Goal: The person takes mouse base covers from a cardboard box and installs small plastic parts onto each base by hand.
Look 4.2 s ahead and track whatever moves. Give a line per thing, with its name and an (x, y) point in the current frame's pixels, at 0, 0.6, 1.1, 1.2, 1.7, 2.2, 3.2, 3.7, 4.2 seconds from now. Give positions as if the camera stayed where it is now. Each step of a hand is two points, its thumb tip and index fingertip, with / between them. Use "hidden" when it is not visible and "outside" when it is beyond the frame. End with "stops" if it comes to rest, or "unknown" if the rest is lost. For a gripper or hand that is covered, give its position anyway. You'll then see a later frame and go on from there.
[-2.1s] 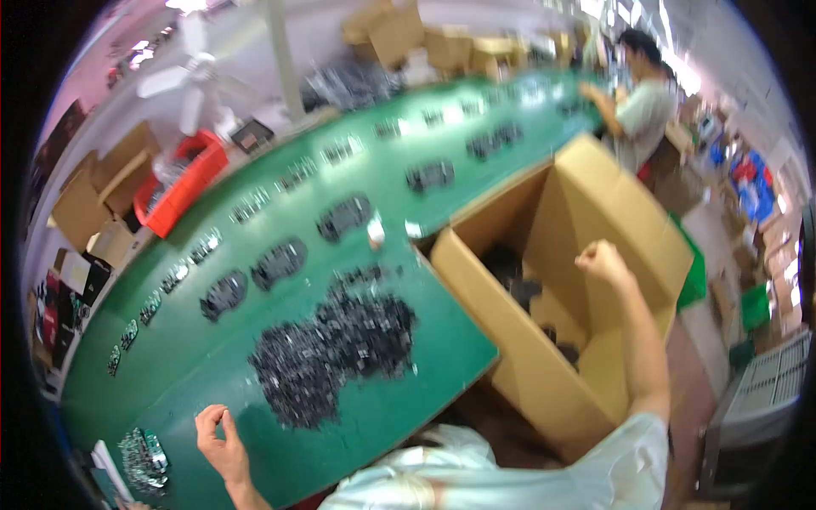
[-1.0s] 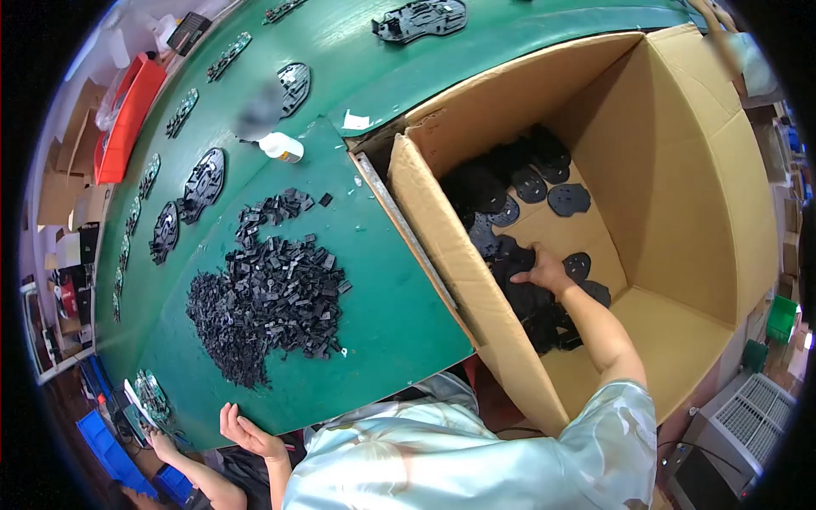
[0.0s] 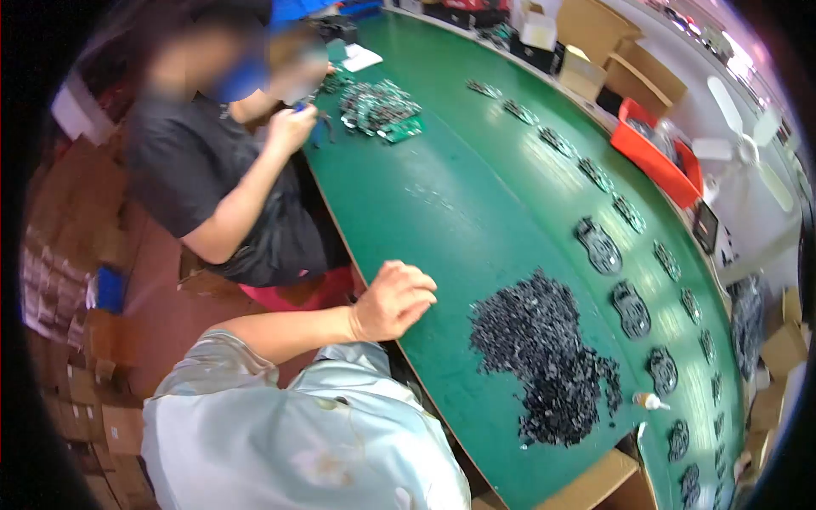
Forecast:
black mouse base cover: hidden (641, 400) (488, 210) (495, 209) (495, 209) (490, 232) (558, 206) (565, 216) (565, 216)
black mouse base cover: hidden (664, 368) (488, 189) stops
black mouse base cover: hidden (615, 422) (469, 229) (448, 225) stops
left hand: (425, 305)/(431, 301) (500, 194)/(512, 169) (476, 186)/(482, 179) (466, 183)/(471, 178) (477, 194)/(483, 177) (478, 238)/(494, 202) (567, 196)/(578, 194) (525, 256)/(531, 255) (536, 234)/(539, 229)
right hand: (570, 484)/(596, 481) (615, 410)/(660, 369) (497, 215)/(516, 213) (523, 224)/(541, 218) (515, 226)/(532, 209) (507, 224)/(515, 214) (555, 258)/(556, 251) (560, 267)/(563, 261) (553, 252)/(559, 247)

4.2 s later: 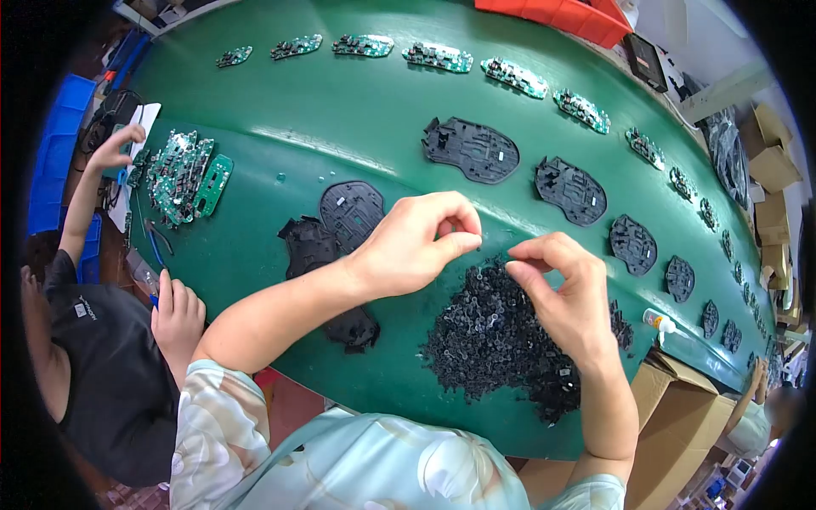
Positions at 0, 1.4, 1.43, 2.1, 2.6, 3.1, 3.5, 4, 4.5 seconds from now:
black mouse base cover: (352, 214) (352, 214) (352, 214) (352, 214) (352, 214) (352, 214) (352, 214) (378, 221) (366, 209)
left hand: (474, 245)/(475, 235) (496, 141)/(493, 142) (495, 141)/(493, 142) (504, 143)/(500, 128) (447, 164)/(443, 144) (369, 248)/(371, 204) (372, 246)/(371, 205) (360, 234)/(368, 193) (390, 267)/(398, 207)
right hand: (513, 267)/(518, 253) (520, 152)/(523, 145) (520, 152)/(524, 145) (517, 150)/(525, 143) (615, 232)/(615, 222) (578, 340)/(577, 329) (605, 306)/(609, 298) (594, 279)/(597, 280) (566, 191)/(567, 186)

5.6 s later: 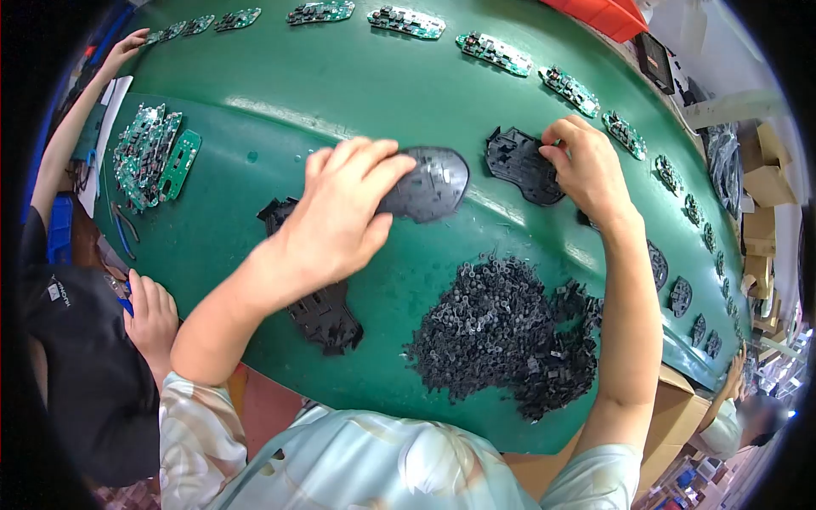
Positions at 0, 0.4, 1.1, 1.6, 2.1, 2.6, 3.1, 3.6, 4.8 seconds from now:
black mouse base cover: (418, 184) (447, 133) (485, 147) stops
left hand: (376, 218)/(407, 160) (403, 124)/(445, 106) (479, 258)/(480, 254) (484, 125)/(478, 118) (480, 114)/(484, 116) (483, 134)/(497, 122) (481, 136)/(487, 119) (491, 144)/(499, 129) (500, 150)/(519, 138)
right hand: (546, 149)/(551, 144) (574, 176)/(574, 167) (572, 277)/(581, 264) (570, 263)/(580, 244) (547, 160)/(550, 150) (509, 137)/(507, 124) (509, 142)/(504, 122) (517, 148)/(524, 136) (527, 157)/(532, 143)

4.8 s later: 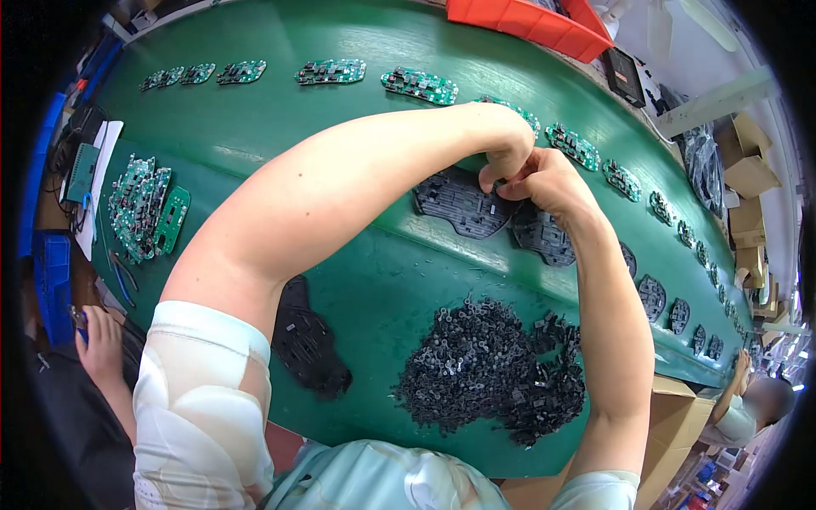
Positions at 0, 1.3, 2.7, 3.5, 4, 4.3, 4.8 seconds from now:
black mouse base cover: (312, 351) (312, 351) (341, 357) (379, 249) (409, 143) (404, 173) (398, 187)
left hand: (474, 191)/(494, 174) (344, 362)/(350, 310) (367, 414)/(365, 340) (390, 300)/(397, 209) (451, 164)/(396, 130) (427, 144)/(382, 120) (386, 169)/(401, 136)
right hand: (502, 195)/(507, 180) (579, 305)/(586, 297) (531, 322)/(538, 316) (514, 196)/(512, 173) (517, 200)/(519, 192) (524, 208)/(518, 204) (513, 264)/(513, 253)

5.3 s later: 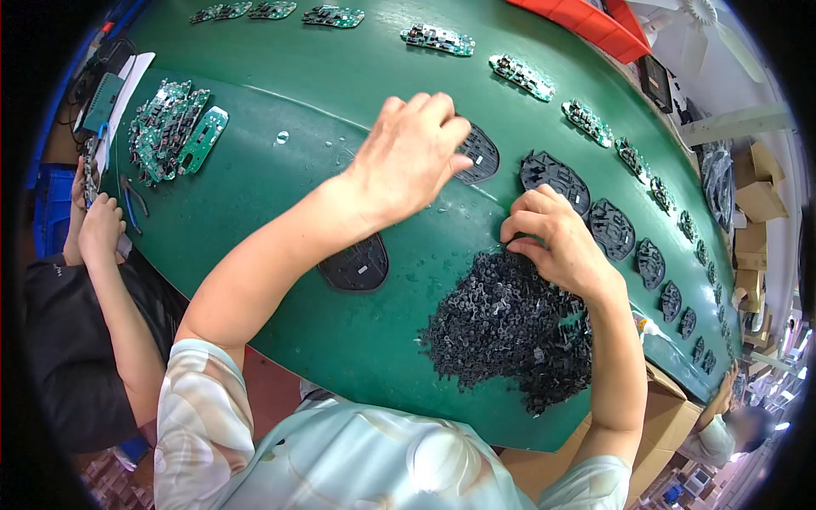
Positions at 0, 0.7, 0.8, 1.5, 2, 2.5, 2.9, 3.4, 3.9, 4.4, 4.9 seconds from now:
black mouse base cover: (353, 259) (353, 259) (353, 259) (353, 259) (353, 259) (353, 259) (353, 259) (353, 259) (353, 259) (375, 229) (377, 223)
left hand: (459, 163)/(463, 132) (511, 210)/(506, 203) (507, 196)/(500, 192) (489, 149)/(486, 150) (489, 143)/(494, 147) (491, 148)/(494, 147) (496, 155)/(497, 150) (481, 160)/(483, 136) (364, 309)/(362, 232) (357, 287)/(380, 216) (367, 282)/(383, 212)
right hand: (514, 246)/(511, 238) (526, 214)/(530, 203) (523, 204)/(527, 192) (519, 162)/(519, 157) (519, 171)/(522, 158) (515, 168)/(522, 158) (518, 168)/(524, 158) (614, 224)/(616, 214) (583, 295)/(586, 288) (600, 292)/(604, 282) (594, 290)/(598, 287)

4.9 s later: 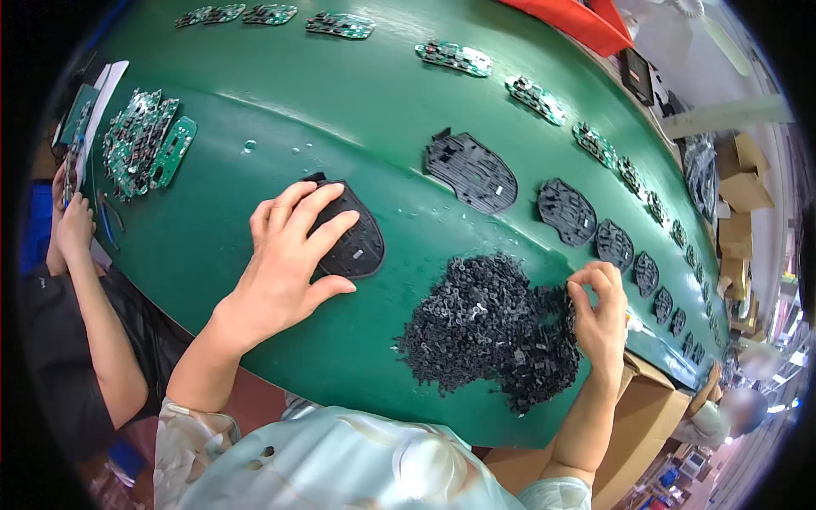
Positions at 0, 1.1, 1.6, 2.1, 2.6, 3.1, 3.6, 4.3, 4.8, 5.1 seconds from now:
black mouse base cover: (472, 171) (472, 171) (472, 171) (472, 171) (472, 171) (472, 171) (472, 171) (518, 195) (549, 185) (549, 185)
black mouse base cover: (343, 229) (345, 217) (345, 216) (373, 144) (415, 117) (423, 121) (424, 123) (411, 118) stops
left hand: (337, 290)/(349, 217) (344, 284)/(353, 210) (344, 279)/(351, 198) (385, 192)/(369, 91) (421, 151)/(409, 82) (393, 160)/(399, 99) (399, 146)/(415, 94) (477, 202)/(511, 161) (510, 215)/(523, 189) (482, 266)/(478, 257)
right hand: (574, 287)/(579, 283) (505, 166)/(506, 159) (543, 179)/(532, 166) (587, 274)/(590, 267) (608, 287)/(615, 278) (561, 291)/(566, 280) (554, 296)/(560, 289) (545, 247)/(548, 239) (583, 294)/(588, 290) (577, 311)/(583, 307)

